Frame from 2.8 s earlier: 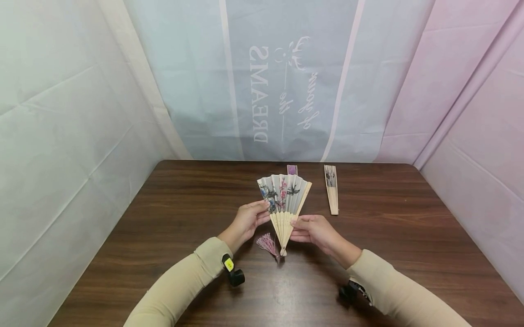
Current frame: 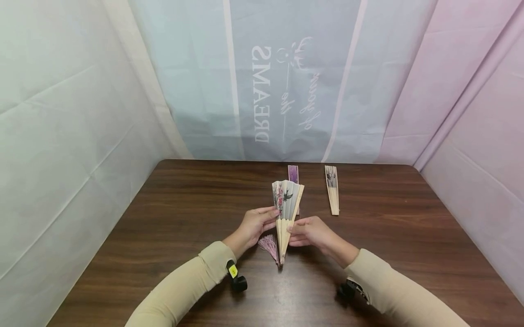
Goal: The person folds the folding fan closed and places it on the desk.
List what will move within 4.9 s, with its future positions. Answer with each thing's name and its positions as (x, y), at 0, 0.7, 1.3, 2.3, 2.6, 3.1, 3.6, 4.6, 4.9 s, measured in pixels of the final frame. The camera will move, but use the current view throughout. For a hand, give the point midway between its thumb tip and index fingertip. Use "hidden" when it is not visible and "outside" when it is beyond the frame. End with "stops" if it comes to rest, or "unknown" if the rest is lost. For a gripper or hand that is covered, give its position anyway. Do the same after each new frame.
floral folding fan with pink tassel: (286, 215) (286, 217) (287, 217) (287, 218) (286, 218) (284, 218) (283, 212) (267, 190) (261, 188)
left hand: (281, 211) (282, 213) (286, 218) (288, 219) (288, 219) (287, 219) (285, 215) (267, 208) (262, 203)
right hand: (291, 232) (289, 233) (290, 233) (289, 233) (287, 234) (286, 233) (287, 223) (273, 198) (267, 198)

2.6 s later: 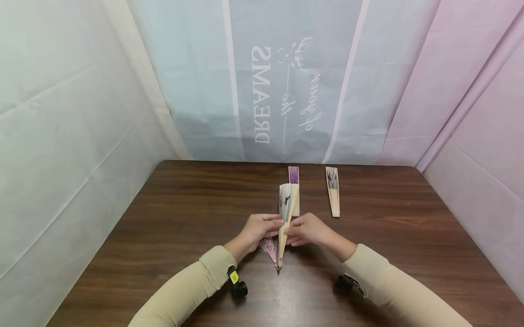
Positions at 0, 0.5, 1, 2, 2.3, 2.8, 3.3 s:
floral folding fan with pink tassel: (286, 220) (284, 220) (283, 214) (266, 192) (261, 190) stops
left hand: (288, 221) (287, 221) (285, 217) (266, 210) (261, 205) stops
right hand: (287, 236) (286, 235) (287, 226) (273, 200) (266, 200) (262, 204) (262, 203)

